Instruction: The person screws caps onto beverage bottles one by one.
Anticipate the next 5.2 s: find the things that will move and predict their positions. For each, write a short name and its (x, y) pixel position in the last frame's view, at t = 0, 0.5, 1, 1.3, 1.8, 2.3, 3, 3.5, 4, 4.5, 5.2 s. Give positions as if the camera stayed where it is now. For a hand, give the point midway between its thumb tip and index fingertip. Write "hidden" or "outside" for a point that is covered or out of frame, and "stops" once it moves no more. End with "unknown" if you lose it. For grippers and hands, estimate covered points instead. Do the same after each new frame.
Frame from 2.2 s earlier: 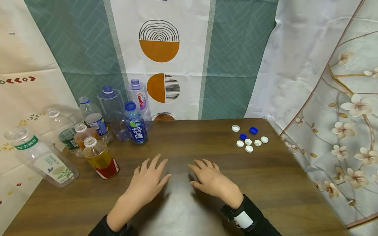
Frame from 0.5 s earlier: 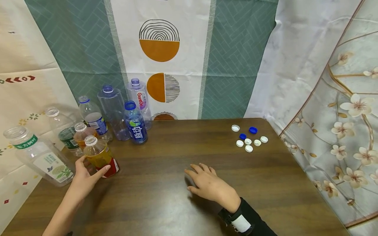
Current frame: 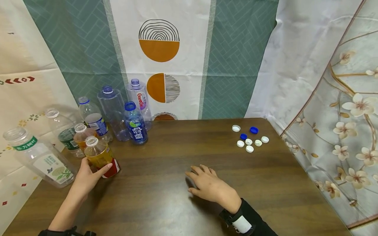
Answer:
small bottle with yellow and red label: (102, 158) (109, 160) (132, 155) (141, 155) (164, 148) (180, 145) (183, 149) stops
left hand: (99, 159) (106, 160) (130, 154) (139, 153) (162, 149) (179, 145) (182, 149) stops
right hand: (185, 183) (184, 180) (183, 173) (184, 171) (189, 169) (191, 166) (192, 166) (202, 158) (234, 140) (256, 142) (254, 145)

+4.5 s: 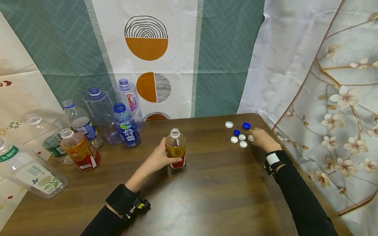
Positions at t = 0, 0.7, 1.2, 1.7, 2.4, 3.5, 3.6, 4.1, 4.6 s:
white bottle cap: (251, 138) (250, 139) (249, 138) (245, 132) (228, 125) (198, 130) (195, 130) (181, 127) (174, 127)
right hand: (249, 138) (248, 141) (247, 139) (243, 134) (226, 125) (196, 129) (193, 130) (179, 127) (170, 128)

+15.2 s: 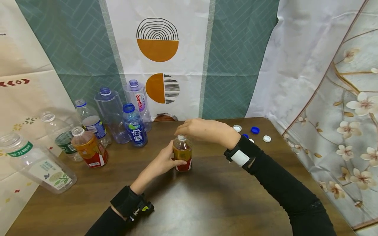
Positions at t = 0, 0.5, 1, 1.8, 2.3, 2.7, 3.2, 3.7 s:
small bottle with yellow and red label: (182, 153) (181, 152) (181, 151) (176, 119) (177, 113) stops
white bottle cap: (181, 136) (180, 133) (180, 133) (176, 103) (177, 97) stops
left hand: (182, 151) (181, 149) (180, 150) (174, 119) (175, 113) (174, 114) (175, 115) (172, 129)
right hand: (180, 138) (180, 135) (185, 135) (198, 151) (195, 155) (194, 156) (194, 156) (192, 159)

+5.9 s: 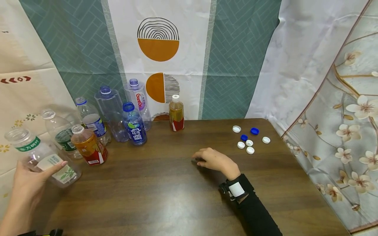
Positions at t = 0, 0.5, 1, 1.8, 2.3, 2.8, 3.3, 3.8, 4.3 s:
large clear bottle with green and white label: (46, 159) (72, 159) (127, 149) (182, 144) (186, 146) stops
left hand: (52, 156) (80, 157) (128, 149) (183, 144) (187, 146) stops
right hand: (193, 162) (192, 162) (193, 162) (195, 162) (196, 162) (195, 162) (204, 141) (229, 128) (230, 129)

